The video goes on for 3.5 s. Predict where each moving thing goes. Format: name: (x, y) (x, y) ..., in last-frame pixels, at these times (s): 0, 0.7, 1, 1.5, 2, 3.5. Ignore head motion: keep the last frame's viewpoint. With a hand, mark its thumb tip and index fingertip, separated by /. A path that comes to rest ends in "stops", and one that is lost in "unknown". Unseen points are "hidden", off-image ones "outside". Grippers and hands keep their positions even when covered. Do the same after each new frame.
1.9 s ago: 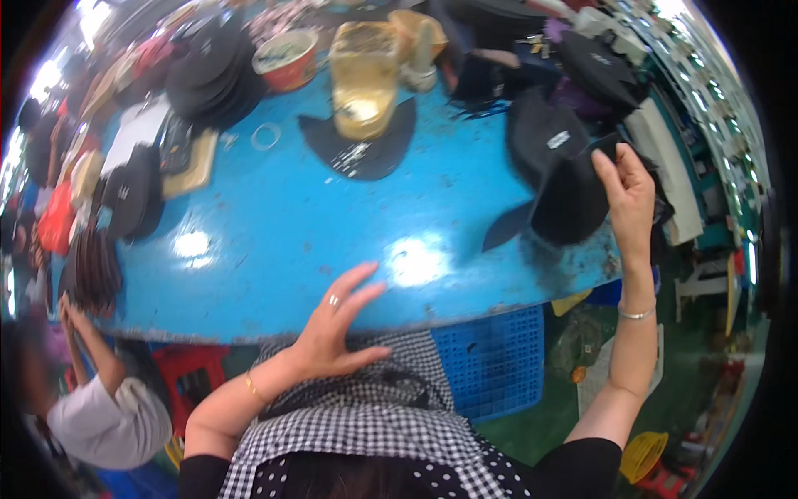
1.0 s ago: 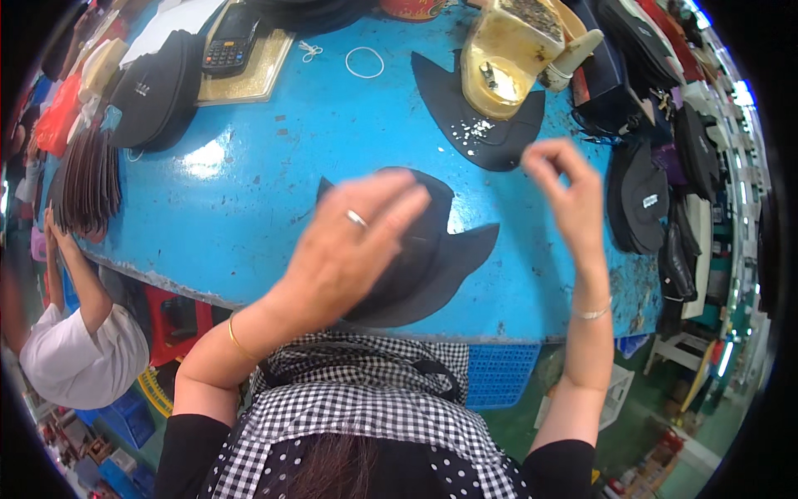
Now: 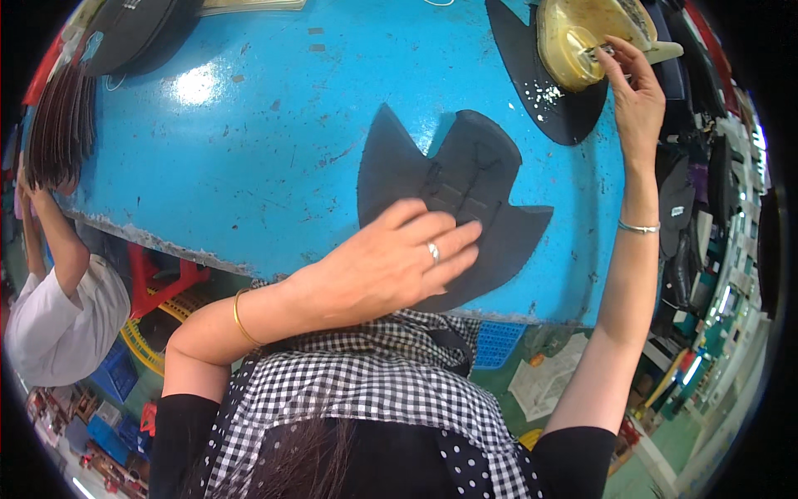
black shoe upper: (455, 206) (462, 208) (455, 204) (455, 204) (455, 204) (691, 267)
small glue brush: (596, 51) (577, 130) (475, 221) (467, 231) (596, 43) (555, 32)
left hand: (434, 306)/(461, 255) (423, 276)/(424, 235) (416, 274)/(426, 222) (411, 274)/(419, 229) (415, 274)/(413, 232) (379, 260)/(400, 235)
right hand: (604, 53)/(606, 37) (590, 134)/(595, 118) (481, 226)/(491, 207) (470, 243)/(479, 222) (592, 46)/(604, 39) (682, 288)/(679, 279)

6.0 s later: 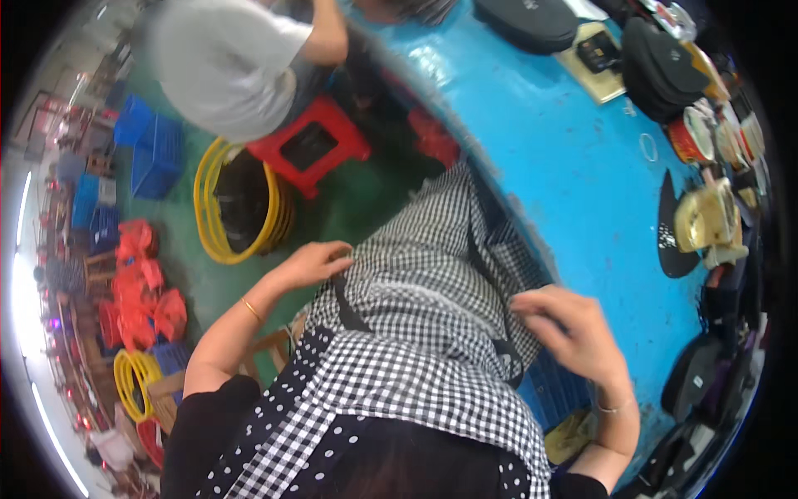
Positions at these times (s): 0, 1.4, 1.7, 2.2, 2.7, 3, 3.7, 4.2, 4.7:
yellow basket of black pieces: (243, 200) (245, 205) (248, 203) (249, 205) (253, 211) (265, 234) (233, 257) stops
bundle of black ribbon: hidden hidden hidden hidden hidden hidden (545, 375) (572, 415) (587, 347)
left hand: (355, 262)/(356, 250) (294, 249)/(277, 238) (296, 258)/(283, 241) (291, 262)/(281, 244) (296, 270)/(285, 254) (310, 301)/(300, 286) (426, 248)/(473, 215) (520, 412)/(528, 386) (509, 195)/(513, 202)
right hand: (542, 322)/(532, 302) (460, 373)/(455, 365) (460, 395)/(460, 385) (477, 388)/(495, 340) (464, 390)/(459, 338) (446, 383)/(441, 361) (612, 377)/(617, 364) (664, 467)/(702, 427) (654, 472)/(668, 458)

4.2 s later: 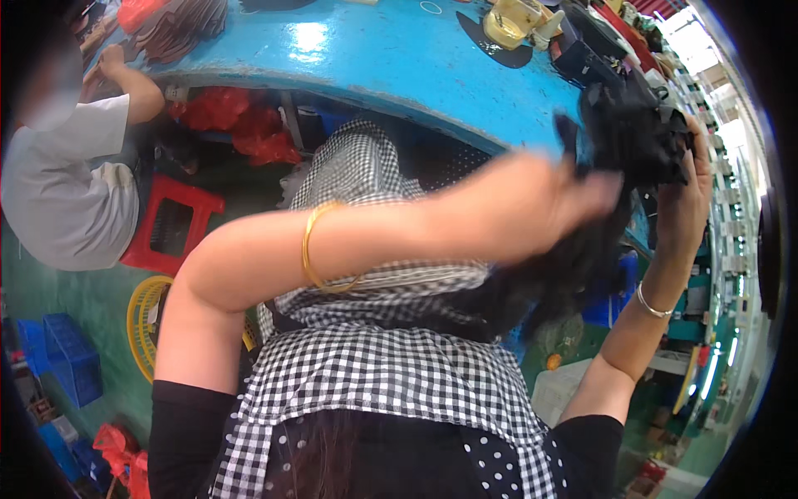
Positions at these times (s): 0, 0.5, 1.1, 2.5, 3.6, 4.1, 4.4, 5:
bundle of black ribbon: (605, 175) (553, 151) (452, 125) (400, 211) (347, 217) (361, 205) (368, 183) (382, 204)
left hand: (583, 199)/(559, 192) (408, 89)/(409, 99) (138, 77)/(145, 78) unknown
right hand: (681, 142)/(672, 104) (672, 184)/(669, 170) (690, 265)/(687, 262) (681, 182)/(679, 177) (579, 261)/(587, 225) (631, 146)/(592, 108) unknown

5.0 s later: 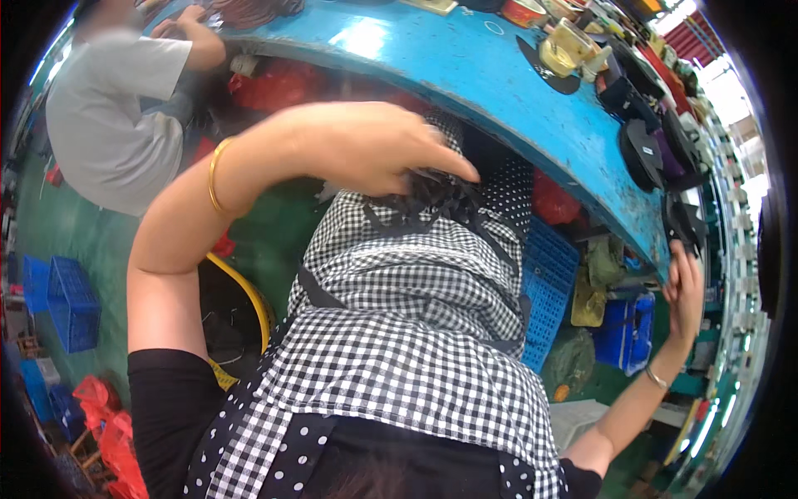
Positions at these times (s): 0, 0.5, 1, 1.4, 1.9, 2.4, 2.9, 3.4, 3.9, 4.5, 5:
bundle of black ribbon: (430, 202) (399, 178) (424, 161) (522, 190) (538, 210) (509, 182) (448, 170) (450, 180) (449, 133) (466, 138) (466, 101)
stack of black shoe uppers: (680, 150) (680, 150) (680, 150) (680, 150) (680, 150) (680, 150) (682, 161) (686, 152) (532, 135) (524, 113) (517, 115)
left hand: (406, 191)/(464, 175) (508, 194)/(513, 212) outside (532, 178)/(515, 222) (531, 204)/(528, 211) (510, 164)/(517, 174) (399, 90)/(394, 86) (361, 68)/(356, 67) (401, 92)/(393, 92) (480, 125)/(477, 122) (355, 17)/(353, 17)
right hand: (682, 258)/(671, 248) (477, 238)/(462, 259) (514, 292)/(510, 302) (521, 196)/(510, 173) (540, 205)/(538, 196) (681, 185)/(675, 182) (684, 168)/(676, 173) (704, 183)/(693, 175) (523, 118)/(484, 112) (553, 181)/(565, 163) (619, 144)/(617, 140)

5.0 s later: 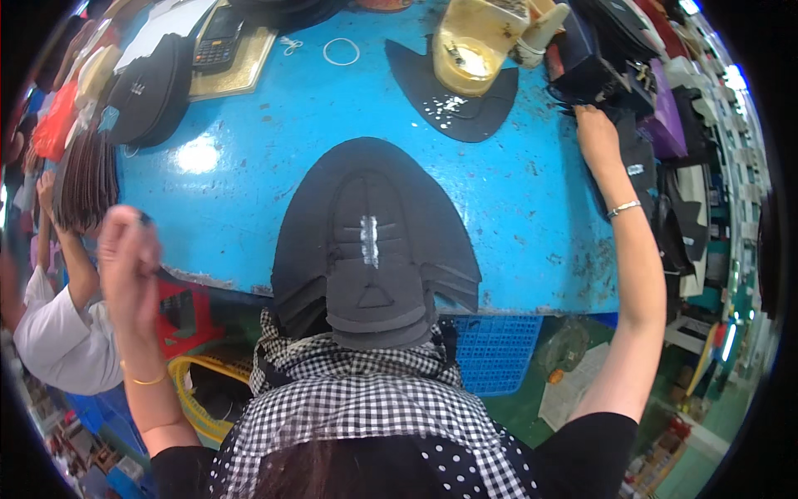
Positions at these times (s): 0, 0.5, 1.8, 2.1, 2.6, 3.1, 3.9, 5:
bundle of black ribbon: (280, 287) (244, 260) (264, 254) (264, 253) (260, 257) (243, 238) (271, 259) (267, 255)
blue thread snips: hidden (528, 220) (433, 256) (427, 233) (442, 218) (414, 220) (587, 250) (412, 234)
black shoe upper: (372, 231) (372, 231) (372, 231) (372, 231) (372, 231) (375, 237) (527, 235) (527, 235)
left hand: (136, 226)/(135, 225) (283, 213)/(287, 200) (372, 206)/(370, 193) (362, 201)/(345, 197) (359, 184)/(363, 190) (303, 108)/(325, 100) (374, 266)/(378, 251) (350, 216)/(355, 217)
right hand: (584, 119)/(581, 112) (531, 191)/(516, 201) (437, 263)/(439, 250) (421, 241)/(424, 222) (428, 231)/(434, 207) (419, 238)/(414, 199) (583, 253)/(579, 243) (421, 241)/(436, 229)

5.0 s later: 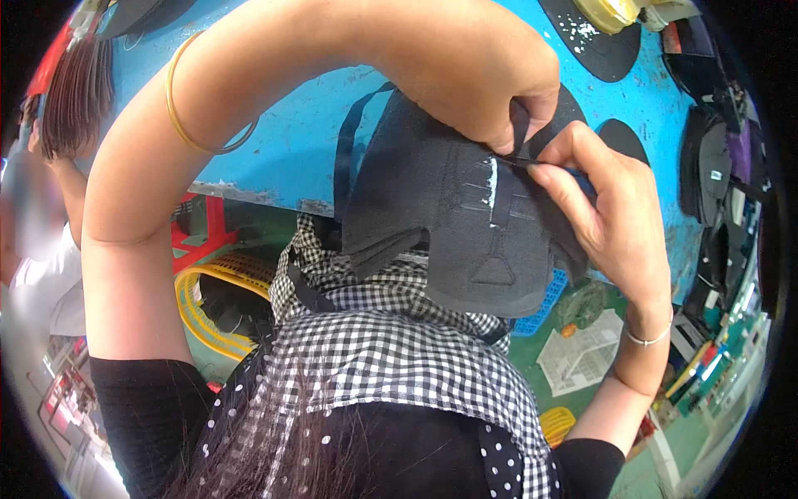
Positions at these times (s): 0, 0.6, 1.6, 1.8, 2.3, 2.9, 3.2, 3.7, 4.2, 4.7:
bundle of black ribbon: (344, 162) hidden (526, 311) (519, 315) (425, 246) (225, 116) (328, 121) (357, 130) (369, 121) (384, 112)
blue thread snips: (530, 163) (656, 228) (663, 213) (664, 210) (681, 257) (532, 177) (602, 216) (660, 258) (542, 248) (573, 187)
black shoe upper: (621, 140) (621, 140) (636, 210) (635, 202) (635, 202) (635, 202) (635, 202) (635, 202) hidden hidden
black shoe upper: (480, 193) (480, 193) (480, 193) (480, 193) (480, 193) (478, 156) (645, 192) (619, 208) stops
left hand: (510, 127)/(497, 127) (554, 316)/(563, 290) (532, 277)/(538, 261) (532, 276)/(541, 262) (643, 328)/(652, 309) unknown
right hand: (543, 177)/(560, 166) (647, 219)/(647, 217) (627, 188)/(637, 163) (655, 206)/(665, 189) (641, 232)/(644, 201) (535, 187)/(545, 153) (678, 250)/(672, 215) (655, 259)/(655, 250) (536, 255)/(549, 245) (560, 195)/(578, 179)

